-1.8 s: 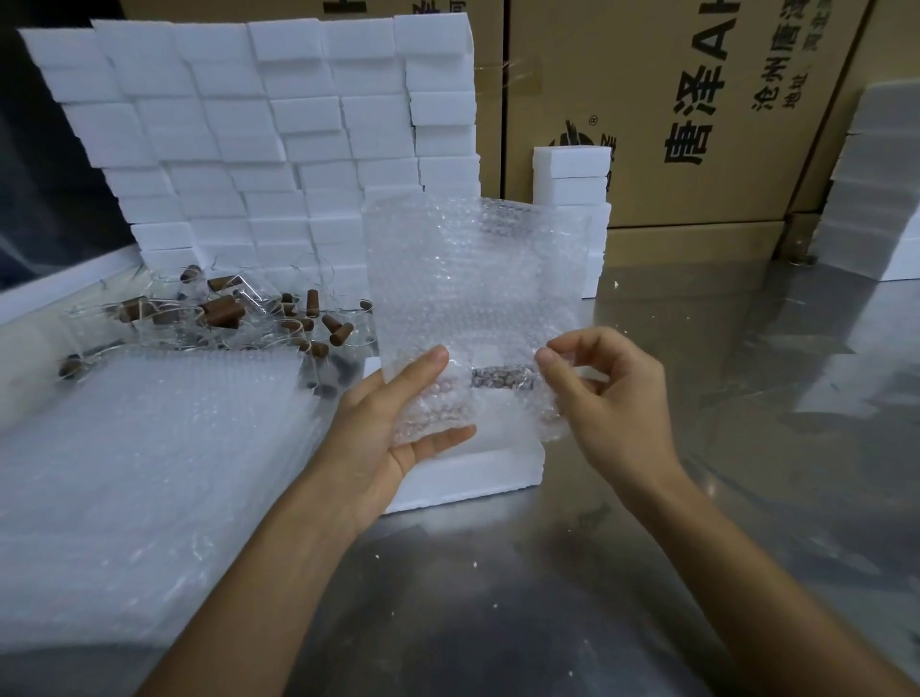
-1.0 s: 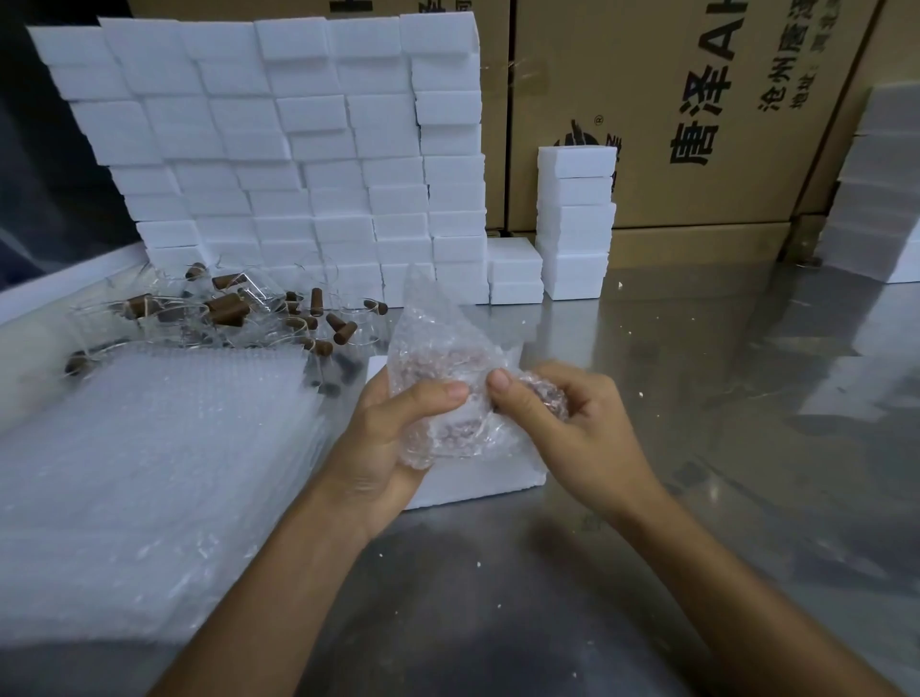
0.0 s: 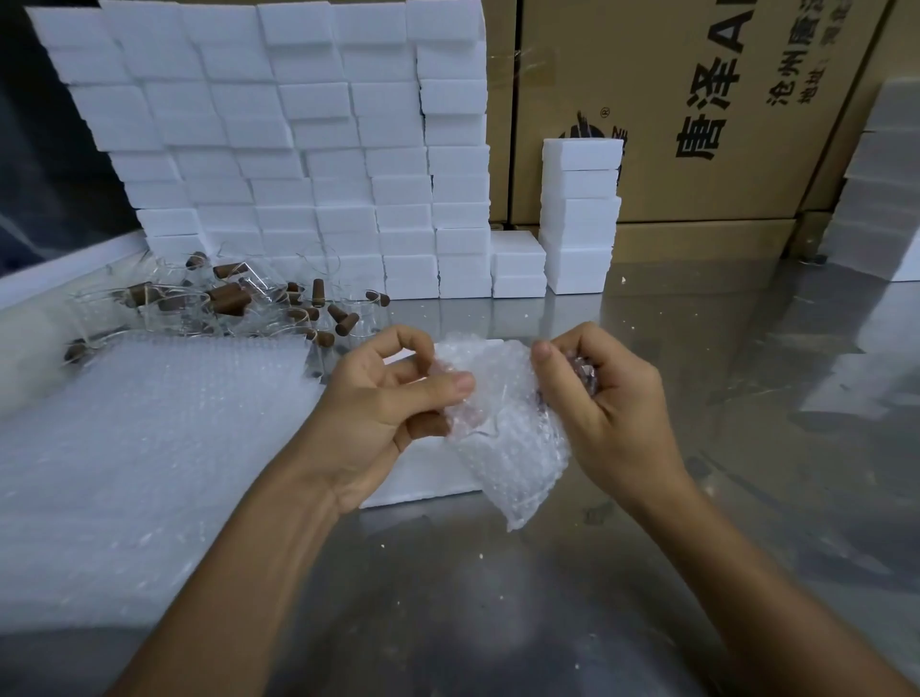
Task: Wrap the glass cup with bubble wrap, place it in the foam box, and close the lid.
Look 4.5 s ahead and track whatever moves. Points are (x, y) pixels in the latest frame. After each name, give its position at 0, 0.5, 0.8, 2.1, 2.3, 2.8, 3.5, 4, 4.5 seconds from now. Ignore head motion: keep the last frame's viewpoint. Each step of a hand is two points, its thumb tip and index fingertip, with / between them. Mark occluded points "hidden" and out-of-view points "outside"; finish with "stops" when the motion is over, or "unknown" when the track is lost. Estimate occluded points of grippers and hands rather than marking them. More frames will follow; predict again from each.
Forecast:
glass cup with wooden handle: (496, 391) (533, 399) (505, 386) (457, 388) (458, 410) (486, 408) (488, 411) (481, 380) (484, 394)
bubble wrap sheet: (506, 420) (538, 409) (511, 379) (471, 388) (472, 420) (506, 419) (511, 424) (500, 380) (503, 394)
left hand: (478, 393)/(441, 366) (550, 409)/(538, 446) (554, 394)/(514, 379) (508, 419)/(479, 366) (510, 449)/(496, 399) (472, 369)/(509, 383) (469, 390)/(489, 390) (459, 434)/(461, 354) (486, 435)/(476, 351)
right hand: (543, 344)/(547, 379) (579, 330)/(578, 365) (567, 325)/(567, 364) (481, 404)/(482, 371) (432, 484)/(447, 420) (508, 414)/(466, 393) (520, 391)/(464, 383) (494, 441)/(502, 343) (499, 446)/(495, 356)

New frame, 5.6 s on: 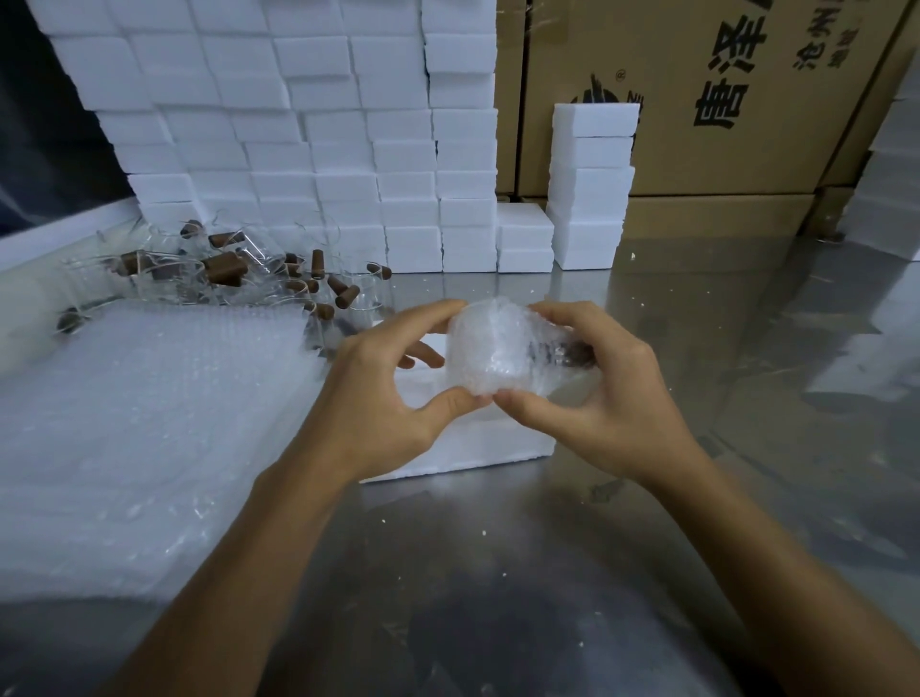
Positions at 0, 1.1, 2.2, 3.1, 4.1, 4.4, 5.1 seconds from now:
glass cup with wooden handle: (493, 348) (489, 348) (425, 391) (426, 392) (438, 390) stops
bubble wrap sheet: (510, 349) (503, 356) (444, 388) (448, 392) (461, 393) (462, 391) (469, 395)
white foam box lid: (428, 352) (428, 352) (428, 352) (428, 352) (428, 352) (428, 352) (458, 321)
left hand: (490, 394)/(469, 297) (430, 334)/(440, 320) (449, 425)/(412, 371) (454, 424)/(416, 371) (447, 405)/(435, 345) (447, 407)/(433, 348) (373, 314)/(408, 324)
right hand: (497, 393)/(522, 315) (484, 388)/(533, 327) (492, 387)/(485, 353) (511, 384)/(496, 389) (515, 392)/(512, 389) (517, 393)/(514, 390) (555, 347)/(562, 318)

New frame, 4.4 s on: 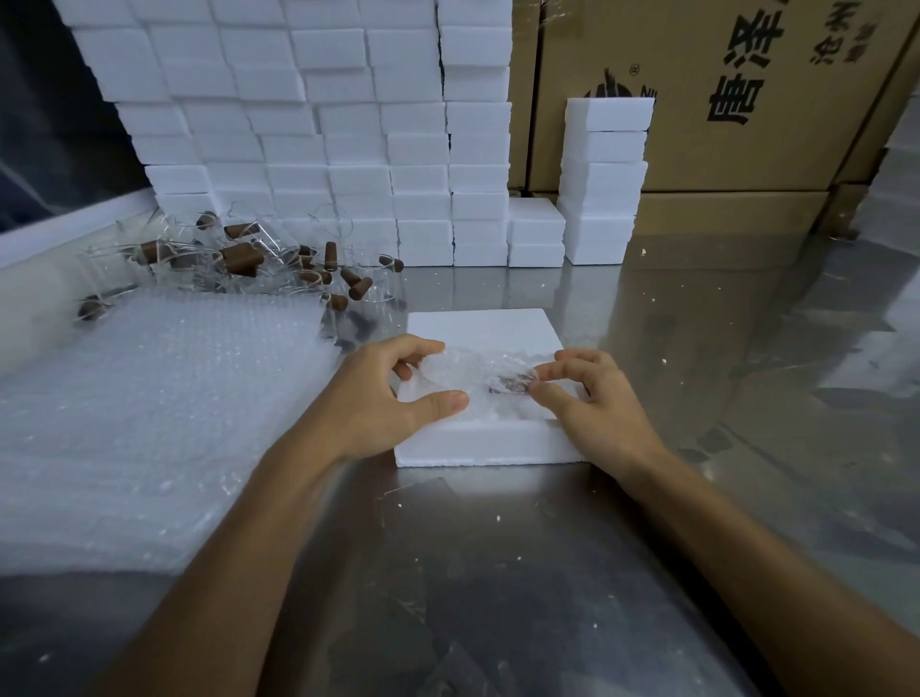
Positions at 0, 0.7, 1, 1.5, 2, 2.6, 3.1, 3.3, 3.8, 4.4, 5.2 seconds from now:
white foam box base: (492, 431) (492, 431) (492, 431) (492, 431) (492, 431) (492, 431) (492, 431) (492, 431) (492, 449) (494, 448) (446, 387)
white foam box lid: (480, 329) (485, 303) (497, 311) (500, 358) (497, 368) (495, 373) (495, 376) (493, 377) (495, 375) (498, 374) (474, 321)
left hand: (463, 395)/(447, 338) (390, 303)/(424, 313) (373, 280)/(395, 302) (417, 346)/(391, 366) (414, 359)/(394, 373) (407, 353)/(426, 327) (413, 360)/(424, 343) (438, 370)/(426, 339) (436, 439)/(426, 333) (430, 436)/(425, 333) (497, 334)/(419, 344)
right hand: (530, 384)/(527, 381) (569, 338)/(575, 310) (607, 308)/(593, 289) (595, 364)/(578, 349) (580, 357)/(565, 351) (536, 365)/(548, 334) (540, 371)/(554, 346) (540, 369)/(554, 345) (549, 440)/(547, 342) (555, 444)/(545, 342) (493, 412)/(541, 326)

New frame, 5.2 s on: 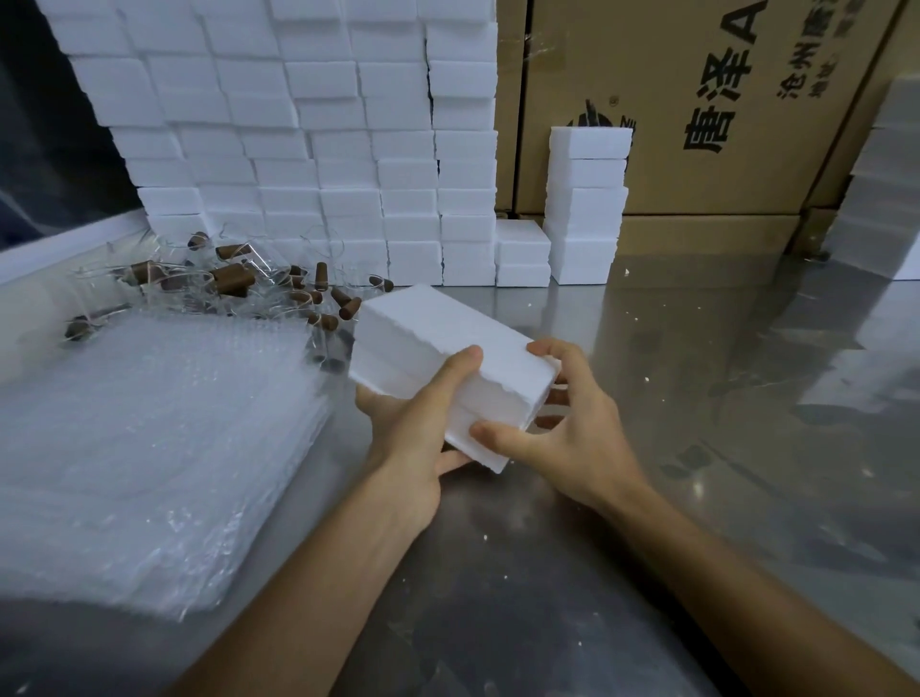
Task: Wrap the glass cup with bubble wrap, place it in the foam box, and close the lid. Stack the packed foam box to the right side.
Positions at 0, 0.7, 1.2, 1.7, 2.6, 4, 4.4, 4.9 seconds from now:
white foam box base: (431, 410) (424, 404) (424, 406) (425, 412) (637, 105) hidden (597, 111) (597, 111)
white foam box lid: (457, 349) (456, 346) (457, 349) (438, 351) (640, 60) hidden hidden (604, 78)
left hand: (483, 355)/(408, 364) (491, 359)/(403, 351) (489, 366)/(404, 358) (448, 360)/(411, 356) (513, 436)/(490, 438) unknown
right hand: (479, 431)/(526, 347) (484, 431)/(532, 358) (484, 438)/(533, 363) (469, 479)/(502, 361) (643, 141)/(686, 39) unknown

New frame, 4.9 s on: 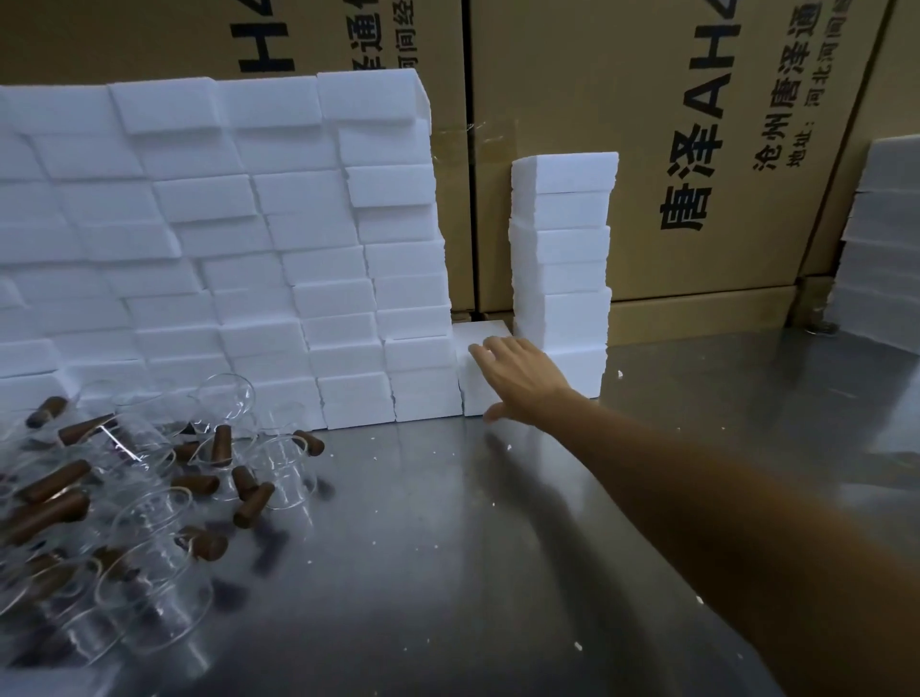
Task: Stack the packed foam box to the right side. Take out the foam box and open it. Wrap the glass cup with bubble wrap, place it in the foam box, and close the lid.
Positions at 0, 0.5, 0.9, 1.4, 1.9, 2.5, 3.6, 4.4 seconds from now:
white foam box base: (479, 400) (483, 413) (486, 424) (491, 442) (425, 659) outside outside outside
white foam box lid: (479, 349) (484, 361) (489, 370) (496, 384) (445, 538) (419, 601) (403, 628) (403, 628)

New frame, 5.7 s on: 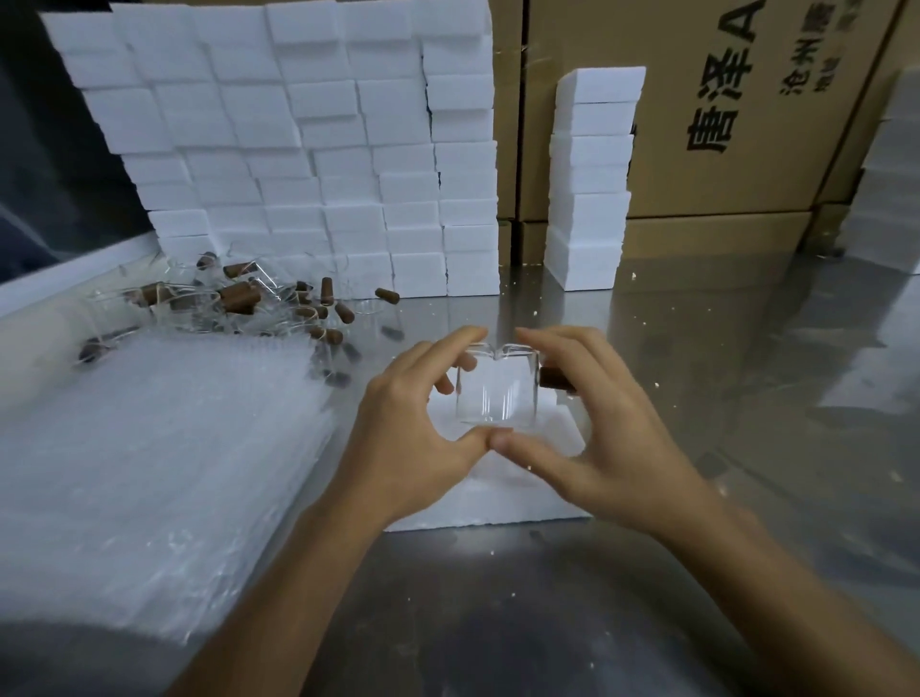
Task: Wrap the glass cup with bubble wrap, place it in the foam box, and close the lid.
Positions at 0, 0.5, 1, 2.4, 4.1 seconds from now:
glass cup with wooden handle: (497, 385) (514, 344) (509, 365) (522, 362) (504, 386)
bubble wrap sheet: (165, 457) (165, 457) (108, 457) (432, 324) (529, 403)
glass cup with wooden handle: (497, 385) (516, 344) (515, 364) (522, 362) (500, 386)
left hand: (504, 426)/(486, 323) (292, 304)/(281, 311) (253, 374)/(248, 374) (475, 433)/(489, 311) (460, 387)/(467, 359)
right hand: (493, 433)/(509, 341) (511, 389)/(539, 303) (511, 412)/(536, 334) (567, 322)/(527, 352) unknown

